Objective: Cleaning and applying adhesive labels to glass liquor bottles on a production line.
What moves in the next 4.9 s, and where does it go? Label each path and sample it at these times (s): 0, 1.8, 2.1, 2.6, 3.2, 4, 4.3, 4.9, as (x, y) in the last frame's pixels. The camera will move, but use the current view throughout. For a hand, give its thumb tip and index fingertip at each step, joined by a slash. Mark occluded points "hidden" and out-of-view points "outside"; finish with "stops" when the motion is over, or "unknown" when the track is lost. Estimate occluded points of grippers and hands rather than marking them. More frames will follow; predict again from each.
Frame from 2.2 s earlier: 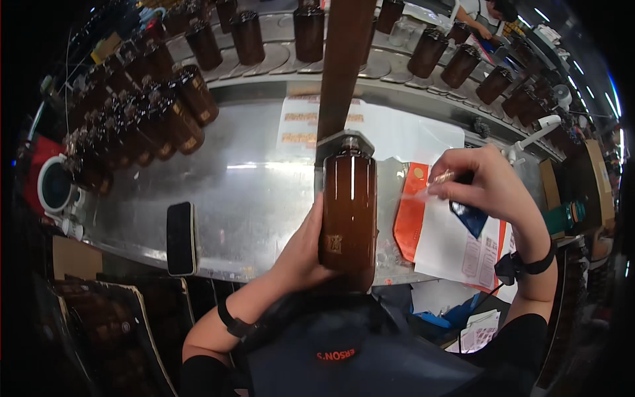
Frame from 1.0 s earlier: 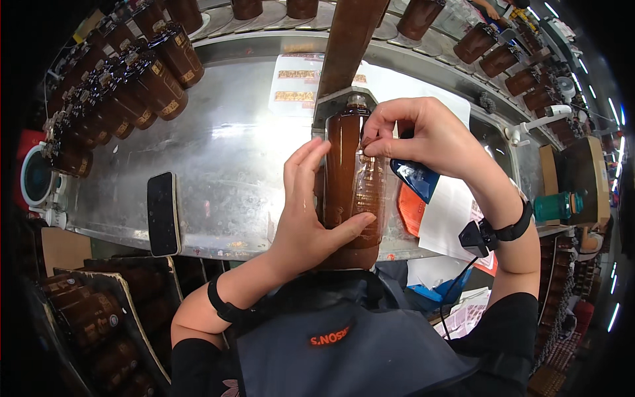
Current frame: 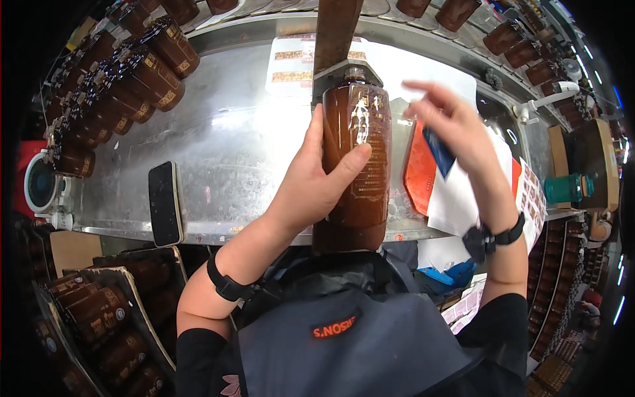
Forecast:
clear label with gold text: (367, 154) (358, 147) (361, 148) (360, 147) (356, 146) (355, 149) (354, 148) (360, 145)
blue plastic squeegee: (439, 151) (400, 162) (402, 157) (404, 156) (401, 162) (394, 154) (395, 153) (401, 149)
left hand: (363, 148)/(324, 110) (345, 97)/(336, 86) (340, 91)/(339, 87) (354, 119)/(350, 103) (353, 122)/(347, 106) (340, 97)/(346, 95) (339, 97)/(348, 96) (349, 114)/(352, 110)
right hand: (397, 105)/(395, 82) (372, 115)/(369, 101) (376, 111)/(374, 101) (377, 113)/(374, 100) (374, 118)/(369, 102) (371, 106)/(364, 99) (372, 107)/(366, 103) (377, 105)/(372, 99)

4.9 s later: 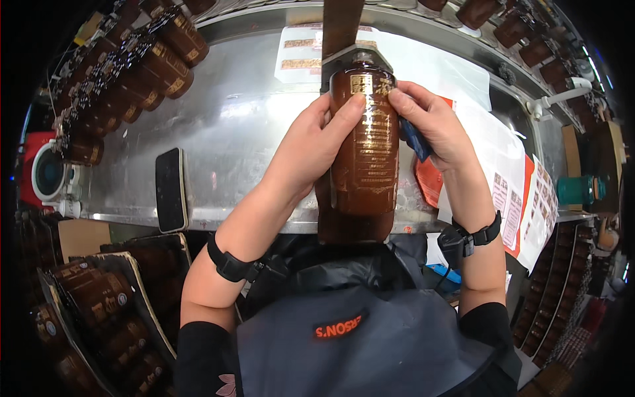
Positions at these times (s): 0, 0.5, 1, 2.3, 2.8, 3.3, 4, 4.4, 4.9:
clear label with gold text: (372, 134) (373, 134) (363, 136) (369, 146) (364, 141) (369, 136) (383, 129) (377, 131) (372, 135)
blue plastic squeegee: (415, 140) (416, 138) (402, 139) (352, 97) (424, 52) (385, 259) hidden hidden hidden
left hand: (361, 100)/(365, 98) (369, 109)/(367, 101) (357, 112)/(358, 106) (370, 200)/(324, 105) (355, 208)/(326, 111) (353, 207)/(330, 110) stops
right hand: (390, 93)/(384, 89) (389, 94)/(385, 89) (379, 97)/(381, 86) (369, 79)/(363, 57) (410, 85)/(409, 67) (403, 219)/(389, 216) (381, 212)/(362, 209) (398, 187)/(380, 172) (392, 103)/(381, 84)

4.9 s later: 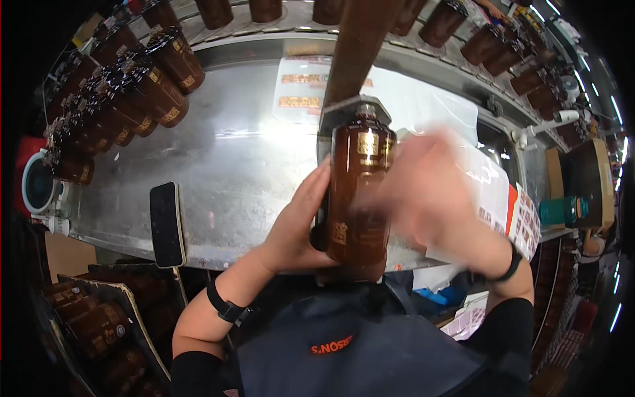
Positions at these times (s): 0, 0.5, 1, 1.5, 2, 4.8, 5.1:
blue plastic squeegee: hidden hidden hidden (374, 168) (407, 182) hidden (484, 178)
amber glass bottle: hidden hidden hidden hidden hidden (482, 23) (444, 242)
left hand: (349, 250)/(336, 164) (350, 256)/(342, 169) (351, 251)/(349, 174) (344, 247)/(337, 164) (338, 267)/(328, 160) (270, 262)/(254, 197) (425, 264)/(400, 144)
right hand: (394, 161)/(386, 143) (390, 180)/(383, 170) (391, 189)/(376, 178) (384, 180)/(374, 168) (412, 208)/(404, 197) (488, 19)/(492, 13) (444, 139)/(427, 128)

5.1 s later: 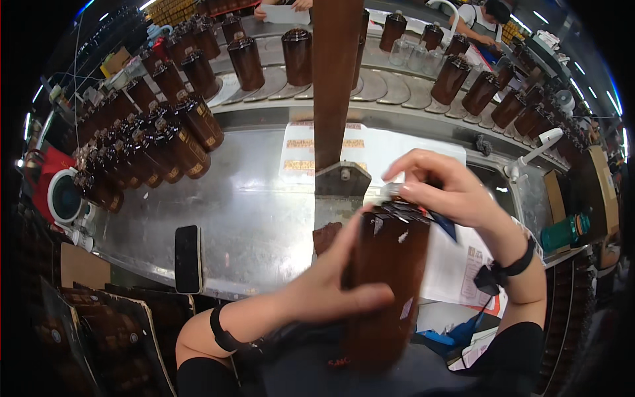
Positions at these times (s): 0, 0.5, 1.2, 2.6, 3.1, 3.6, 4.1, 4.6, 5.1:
blue plastic squeegee: (444, 224) (400, 248) (400, 256) (449, 260) (440, 291) (431, 316) (410, 296) stops
amber glass bottle: (387, 278) (343, 241) (341, 237) (345, 229) stops
gold band label with green emblem: (306, 124) (306, 124) (306, 124) (383, 241) (371, 309) (359, 301) (352, 270) stops
left hand: (385, 298)/(370, 204) (350, 238)/(323, 193) (349, 299)/(319, 200) (357, 297)/(367, 204) (358, 340)/(385, 279) (327, 313)/(324, 302) (331, 272)/(326, 272) stops
right hand: (404, 197)/(393, 189) (368, 221)/(361, 196) (370, 223)/(371, 199) (423, 238)/(418, 229) (402, 324)/(396, 316) (401, 299)/(400, 293) (388, 265)/(385, 266) unknown

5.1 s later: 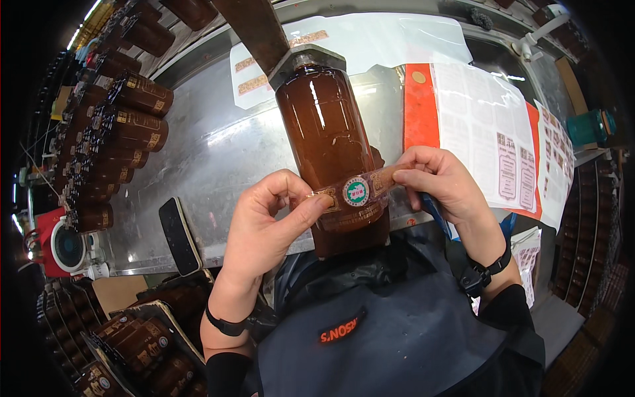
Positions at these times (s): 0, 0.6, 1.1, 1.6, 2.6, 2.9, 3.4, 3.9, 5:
blue plastic squeegee: (435, 212) (427, 212) (413, 222) (411, 213) hidden hidden (411, 208) hidden (410, 147)
gold band label with green emblem: (356, 192) (352, 190) (349, 192) (349, 193) (336, 190) (336, 190) (338, 192) (318, 198) (309, 194)
left hand: (325, 201)/(314, 205) (342, 210)/(284, 132) (351, 215)/(287, 129) (339, 202)/(290, 129) (339, 199)/(298, 127) (324, 194)/(293, 132) (327, 203)/(280, 133) (334, 220)/(280, 134) (327, 200)/(285, 132)
right hand: (399, 175)/(395, 176) (399, 171)/(390, 127) (370, 203)/(362, 141) (368, 190)/(355, 143) (356, 199)/(353, 141) (357, 204)/(353, 144) (369, 176)/(358, 139) (357, 185)/(351, 145) (397, 123)/(380, 111)

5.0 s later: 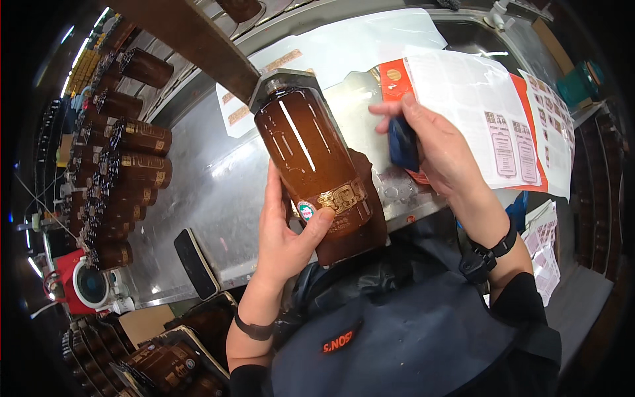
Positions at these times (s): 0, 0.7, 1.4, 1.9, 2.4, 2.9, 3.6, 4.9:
blue plastic squeegee: (403, 143) (382, 188) (359, 194) (366, 212) (379, 246) (381, 260) (402, 183) (335, 140)
gold band label with green emblem: (316, 206) (318, 207) (315, 207) (335, 198) stops
left hand: (331, 209)/(282, 151) (318, 214)/(290, 160) (353, 221)/(274, 145) (345, 222)/(271, 152) (339, 225)/(283, 158) (358, 227)/(273, 152) (322, 207)/(278, 152) (357, 237)/(276, 157)
right hand: (384, 123)/(368, 114) (384, 170)/(386, 158) (384, 202)/(366, 194) (390, 246)/(361, 242) (407, 249)/(375, 236) (404, 259)/(382, 252) (409, 202)/(396, 173) (352, 173)/(334, 160)

